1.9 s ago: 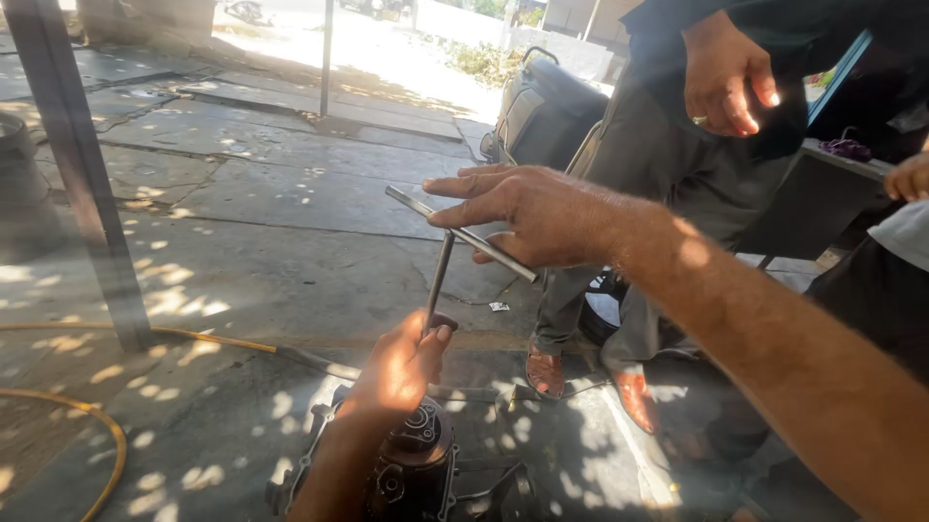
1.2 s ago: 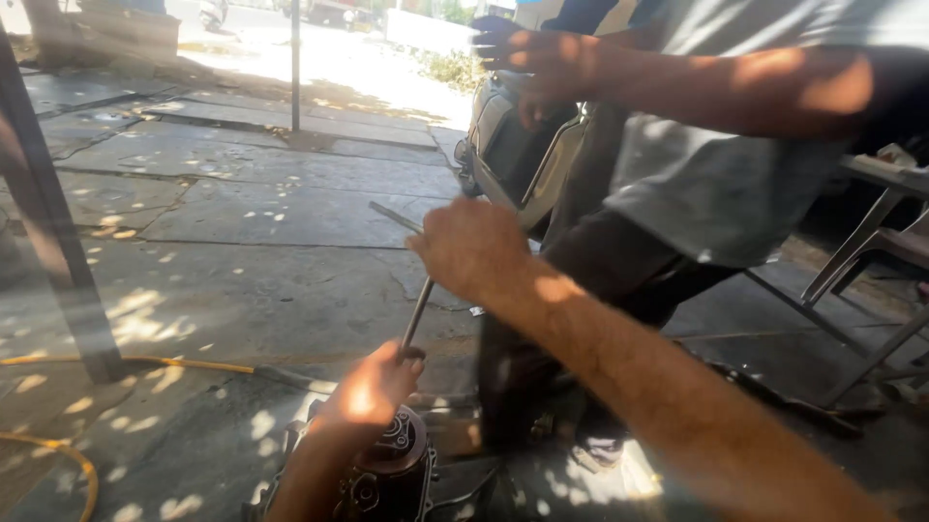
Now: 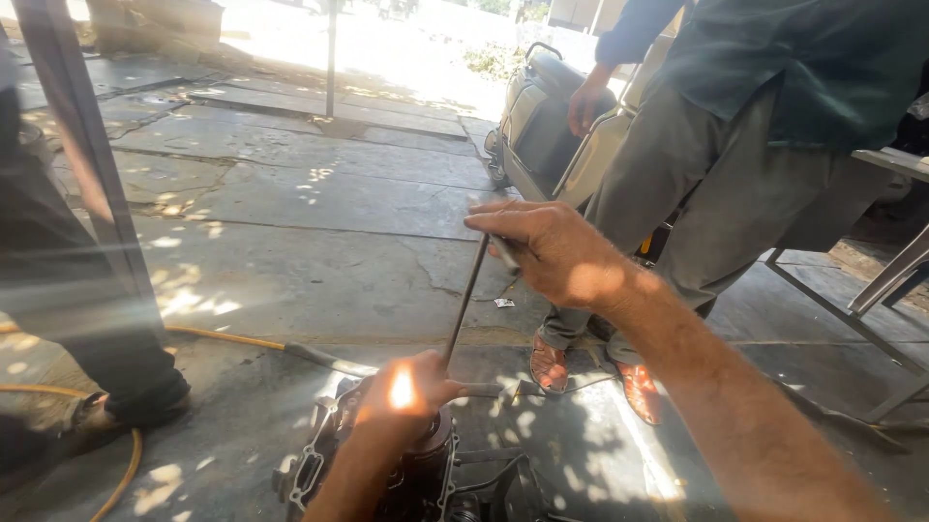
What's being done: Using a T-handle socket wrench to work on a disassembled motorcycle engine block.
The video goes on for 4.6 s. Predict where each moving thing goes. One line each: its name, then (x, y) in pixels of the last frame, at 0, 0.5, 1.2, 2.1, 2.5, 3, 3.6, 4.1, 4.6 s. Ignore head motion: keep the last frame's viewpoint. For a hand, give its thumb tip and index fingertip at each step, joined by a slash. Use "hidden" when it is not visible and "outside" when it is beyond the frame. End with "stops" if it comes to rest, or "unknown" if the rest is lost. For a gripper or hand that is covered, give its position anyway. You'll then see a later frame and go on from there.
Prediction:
metal T-handle socket wrench: (476, 270) (477, 271) (469, 279) (464, 283) (485, 287) (471, 277) (480, 296) (467, 270) (438, 279)
left hand: (456, 387)/(437, 385) (450, 391)/(441, 395) (455, 390)/(439, 408) (442, 395)/(431, 396) (442, 396)/(443, 400) (430, 401)/(440, 392) (424, 408)/(437, 386) (431, 389)/(424, 380) (416, 403)/(393, 397)
right hand: (490, 248)/(464, 221) (503, 219)/(460, 212) (490, 222)/(419, 208) (488, 244)/(436, 244) (474, 249)/(511, 255) (461, 241)/(430, 219) (493, 270)/(515, 269) (465, 234)/(499, 244) (455, 247)/(427, 238)

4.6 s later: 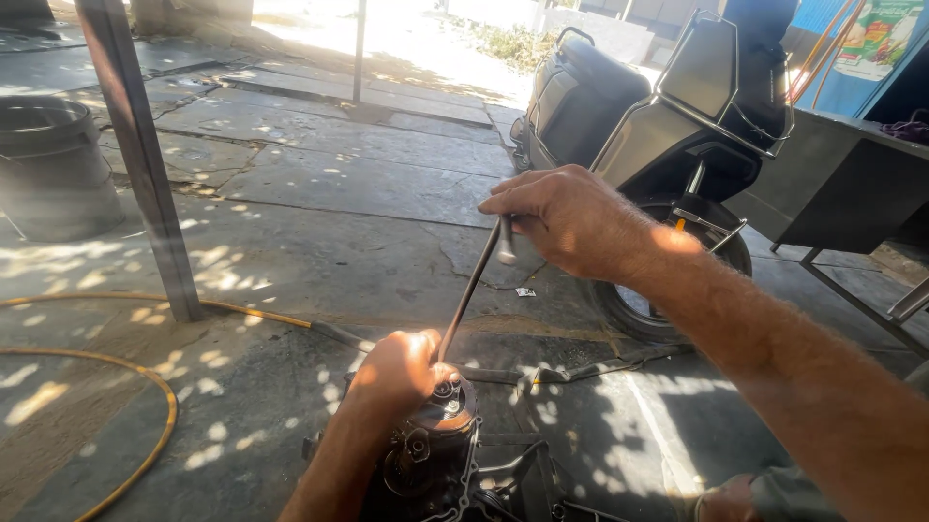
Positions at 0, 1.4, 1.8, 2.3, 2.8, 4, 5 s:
metal T-handle socket wrench: (486, 254) (478, 241) (482, 238) (491, 234) (492, 230) (499, 246) (487, 240)
left hand: (457, 374)/(435, 368) (460, 349)/(462, 344) (469, 343)/(445, 333) (469, 339)/(443, 326) (467, 340)/(441, 334) (470, 334)/(455, 337) (460, 321)/(453, 323)
right hand: (508, 221)/(481, 212) (478, 200)/(483, 208) (487, 199)/(483, 199) (513, 198)/(491, 184) (505, 193)/(496, 190) (496, 194)/(481, 188) (486, 215)/(523, 220)

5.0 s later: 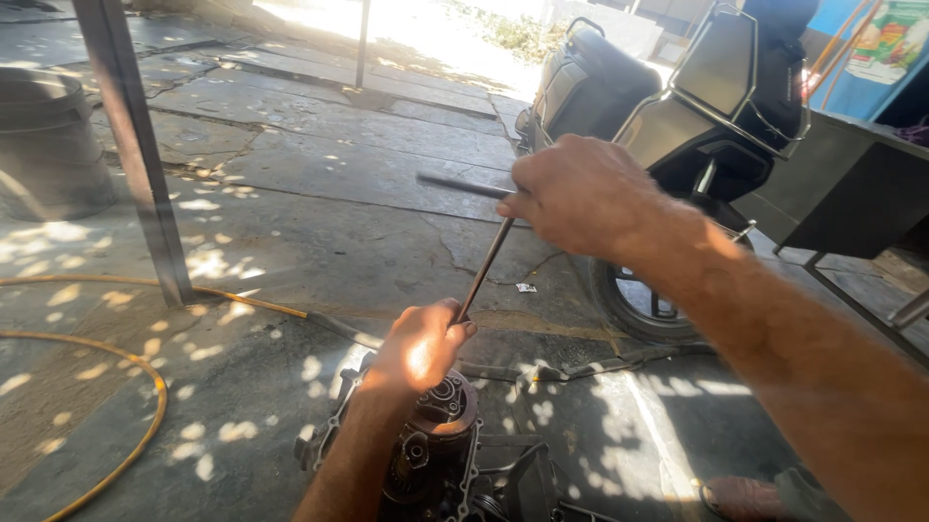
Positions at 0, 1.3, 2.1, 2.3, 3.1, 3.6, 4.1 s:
metal T-handle socket wrench: (499, 239) (495, 247) (501, 241) (517, 237) (526, 244) (526, 230) (542, 240)
left hand: (468, 324)/(459, 325) (463, 331)/(446, 332) (450, 327)/(455, 311) (462, 335)/(458, 317) (499, 343)/(483, 330) (504, 340)/(475, 338) (490, 342)/(487, 340)
right hand: (502, 213)/(540, 220) (481, 203)/(527, 226) (513, 210)/(522, 211) (504, 202)/(551, 216) (530, 210)/(534, 197) (545, 201)/(514, 177) (543, 195)/(538, 174)

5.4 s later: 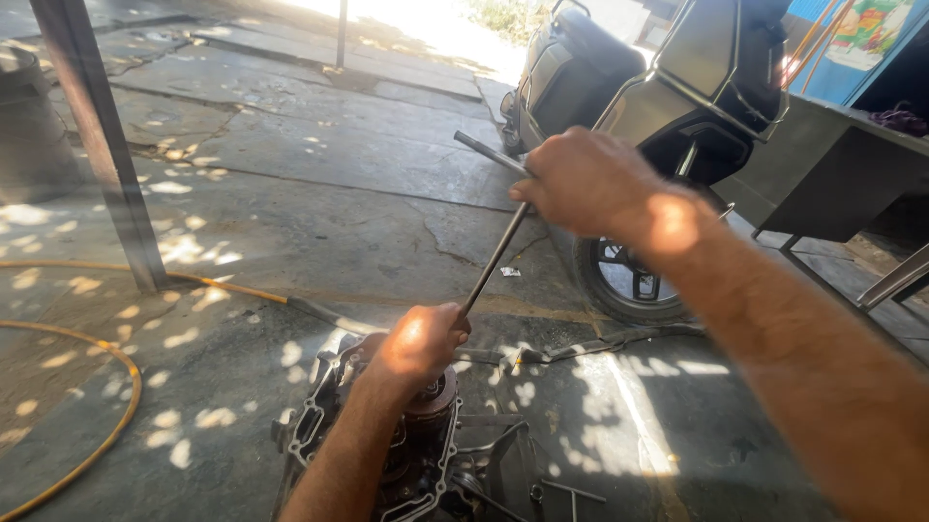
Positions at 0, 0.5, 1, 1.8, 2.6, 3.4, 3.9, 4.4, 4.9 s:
metal T-handle socket wrench: (512, 228) (508, 210) (534, 211) (493, 219) (504, 227) (508, 230) (510, 240) (495, 233) (499, 225)
left hand: (461, 331)/(462, 330) (458, 329)/(459, 328) (485, 335)/(475, 334) (467, 356)/(449, 342) (464, 364)/(453, 350) (459, 366)/(452, 359) (453, 368)/(448, 359) (448, 363)/(447, 359) (431, 354)/(430, 343)
right hand: (515, 196)/(550, 204) (516, 177)/(522, 172) (543, 167)/(536, 115) (504, 204)/(473, 177) (484, 185)/(503, 177) (511, 186)/(493, 173) (513, 216)/(507, 213) (511, 218)/(526, 208) (526, 213)/(533, 216)

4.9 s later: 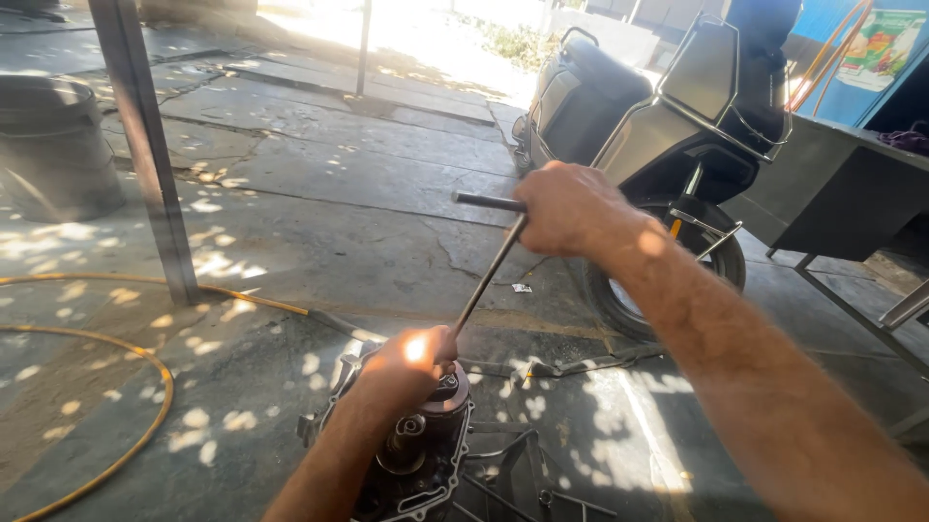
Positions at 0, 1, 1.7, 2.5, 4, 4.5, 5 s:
metal T-handle socket wrench: (508, 242) (445, 269) (471, 232) (513, 246) (502, 238) (517, 239) (506, 253)
left hand: (444, 360)/(443, 351) (443, 363)/(434, 356) (442, 346)/(435, 343) (471, 379)/(451, 376) (466, 383)/(462, 360) (462, 388)/(457, 368) (464, 386)/(453, 359)
right hand: (531, 231)/(539, 234) (413, 211)/(459, 210) (449, 154)/(483, 168) (501, 207)/(506, 224) (485, 194)/(487, 155) (598, 142)/(516, 197) (525, 143)/(509, 194)

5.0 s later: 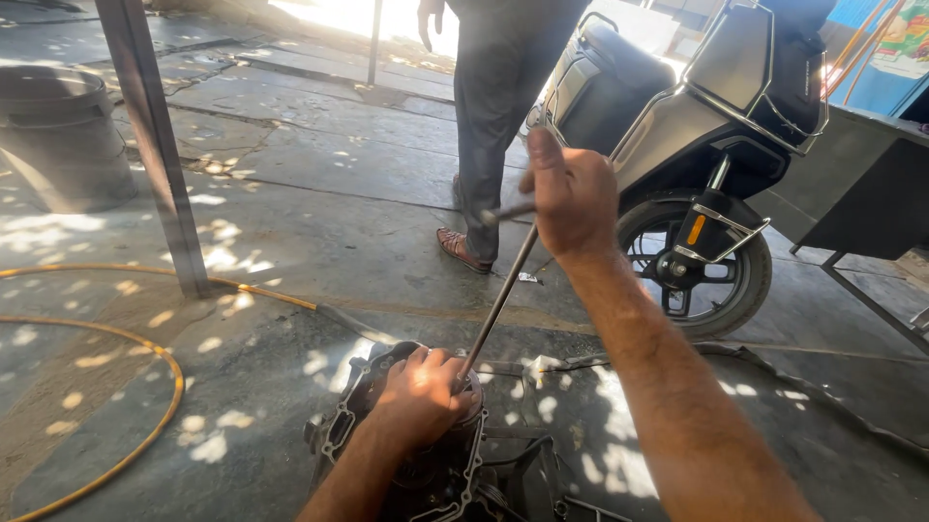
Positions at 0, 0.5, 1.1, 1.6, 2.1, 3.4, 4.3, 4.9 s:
metal T-handle socket wrench: (523, 257) (494, 240) (498, 245) (507, 239) (498, 257) (501, 245) (505, 243) (508, 254)
left hand: (476, 397)/(464, 366) (476, 396)/(461, 367) (472, 382)/(457, 364) (469, 389)/(463, 364) (468, 389)/(456, 368) (481, 387)/(469, 366) (477, 389)/(460, 361) (463, 392)/(439, 317)
right hand: (547, 138)/(527, 192) (488, 194)/(488, 192) (484, 182)/(475, 210) (539, 125)/(509, 209) (497, 127)/(496, 188) (475, 195)/(472, 210) (531, 151)/(494, 189) (547, 155)/(503, 190)

